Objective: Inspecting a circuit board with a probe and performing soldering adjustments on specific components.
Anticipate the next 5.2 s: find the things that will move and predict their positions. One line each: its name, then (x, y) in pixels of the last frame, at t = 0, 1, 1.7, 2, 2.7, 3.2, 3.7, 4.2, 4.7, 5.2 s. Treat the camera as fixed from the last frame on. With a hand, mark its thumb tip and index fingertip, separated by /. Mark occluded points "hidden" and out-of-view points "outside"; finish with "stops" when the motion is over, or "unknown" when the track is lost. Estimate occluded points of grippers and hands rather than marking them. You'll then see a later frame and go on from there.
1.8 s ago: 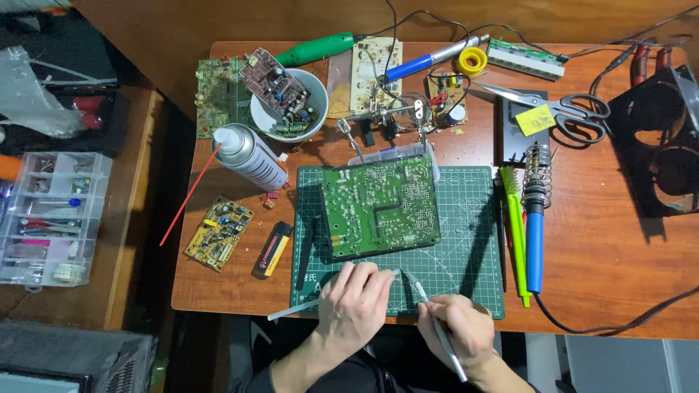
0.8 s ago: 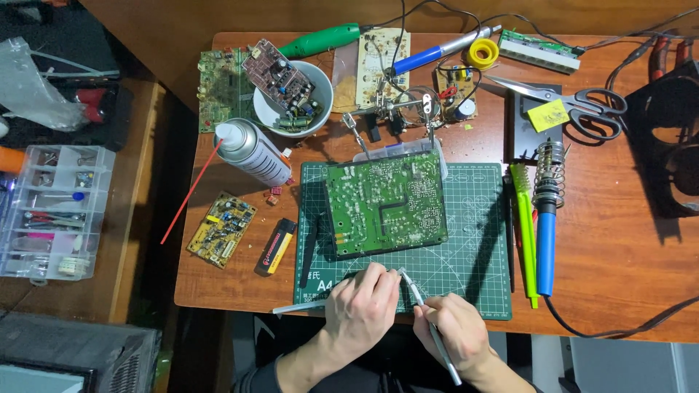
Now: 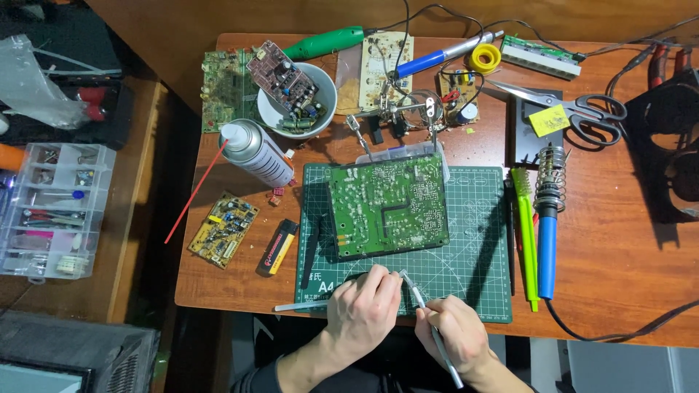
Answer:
silver craft knife: (431, 327) (431, 325) (440, 327) (438, 324) (482, 320) (464, 330) (438, 331) (431, 329) (425, 324) (435, 325)
right hand: (420, 312)/(430, 322) (419, 302)/(428, 316) (425, 306)/(435, 317) (422, 305)/(430, 312) (471, 292)/(479, 303) (452, 301)/(457, 319) (424, 308)/(432, 318) (418, 308)/(426, 317) (414, 301)/(424, 317) (420, 304)/(427, 312)

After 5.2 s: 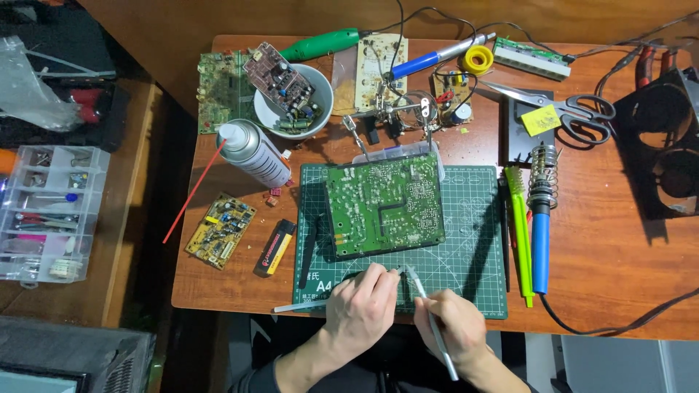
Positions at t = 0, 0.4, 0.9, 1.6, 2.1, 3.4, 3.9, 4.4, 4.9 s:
silver craft knife: (433, 322) (473, 309) (462, 298) (452, 323) (433, 326) (425, 320) (422, 314) (447, 325) (440, 326)
right hand: (417, 301)/(425, 310) (461, 287)/(466, 289) (452, 284)/(452, 276) (437, 304)/(447, 313) (421, 308)/(429, 321) (413, 300)/(426, 316) (412, 294)/(422, 309) (430, 301)/(442, 319) (426, 305)/(436, 324)

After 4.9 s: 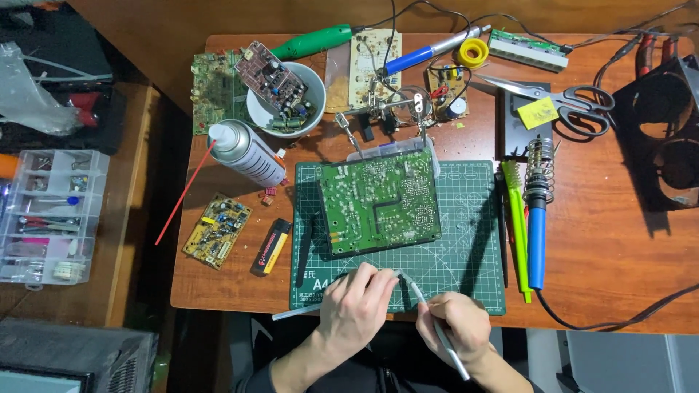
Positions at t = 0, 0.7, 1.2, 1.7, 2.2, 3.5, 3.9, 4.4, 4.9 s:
translucent glue stick: (318, 307) (319, 310) (319, 309) (320, 308) (321, 307) (285, 250) (295, 205) (292, 230) (289, 259)
black curved tweezers: (304, 251) (304, 251) (304, 251) (304, 251) (304, 251) (304, 251) (302, 244) (300, 235) (326, 249)
left hand: (396, 278)/(389, 279) (396, 274)/(385, 291) (396, 276)/(387, 284) (393, 278)/(391, 280) (393, 279)/(391, 277) (295, 231)/(286, 218) (313, 224)/(306, 215) (315, 226)/(308, 228) (300, 265)/(305, 260)
right hand: (421, 302)/(431, 321) (422, 306)/(431, 325) (422, 306)/(428, 323) (418, 301)/(429, 318) (415, 295)/(426, 312) (417, 299)/(426, 306) (419, 300)/(425, 308) (422, 302)/(428, 304) (424, 299)/(433, 299)

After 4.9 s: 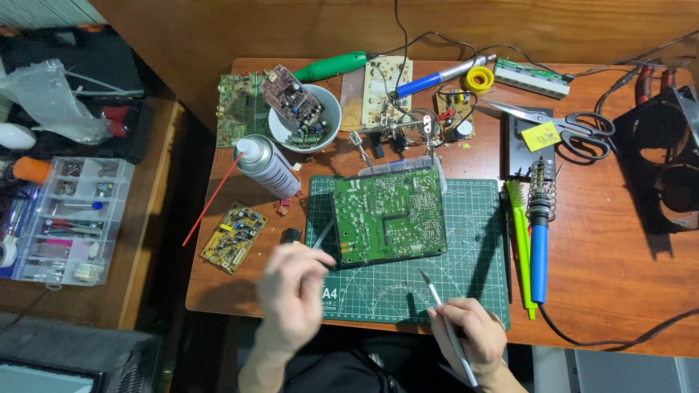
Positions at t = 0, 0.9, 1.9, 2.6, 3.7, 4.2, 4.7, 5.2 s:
silver craft knife: (449, 327) (454, 325) (445, 327) (445, 328) (442, 327) (491, 288) (489, 250) (488, 245)
black curved tweezers: (338, 258) (388, 287) (383, 278) (385, 279) (386, 280) (390, 277) (390, 275) (383, 269)
left hand: (315, 270)/(319, 266) (394, 292)/(392, 287) (392, 281)/(403, 271) (388, 278)/(397, 283) (391, 280)/(395, 284) (387, 280)/(395, 282) (385, 278)/(394, 277) (379, 274)/(388, 272)
right hand: (431, 312)/(439, 311) (436, 309)/(442, 306) (431, 315)/(433, 310) (431, 314)/(433, 310) (426, 313)/(430, 312) (483, 294)/(493, 292) (480, 278)/(498, 262) (517, 237)/(545, 204)

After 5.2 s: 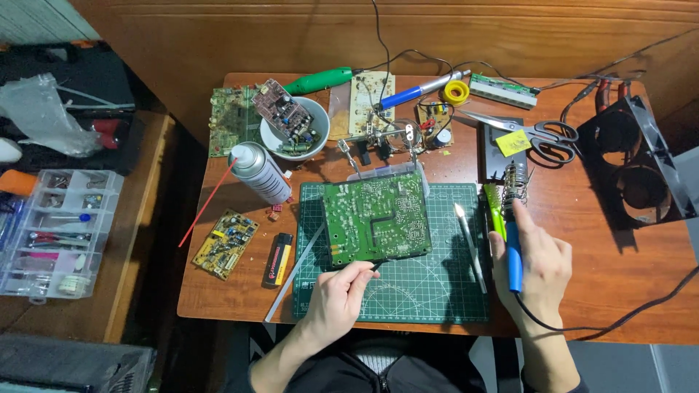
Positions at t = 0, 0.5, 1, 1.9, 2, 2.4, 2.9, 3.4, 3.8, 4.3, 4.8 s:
black curved tweezers: (371, 267) (370, 257) (375, 256) stops
soldering iron with blue handle and black collar: (511, 227) (531, 287) (484, 273) (477, 291) (474, 288) (471, 286) (473, 285) (472, 286) (469, 272) (461, 292) (457, 289)
left hand: (368, 273)/(377, 272) (367, 262)/(369, 260) (374, 257)/(373, 249) (378, 258)/(377, 243) (379, 258)/(378, 243) (379, 257)/(378, 242) (380, 257)/(378, 242) (381, 256)/(379, 242) (371, 254)/(368, 244) stops
right hand: (495, 235)/(517, 203) (527, 289)/(522, 270) (484, 275)/(482, 255) (482, 283)/(482, 271) (479, 280)/(472, 277) (471, 282)/(466, 278) (481, 284)/(471, 277) (482, 284)/(472, 276) (478, 282)/(467, 262) (449, 287)/(456, 282) (445, 281)/(454, 285)

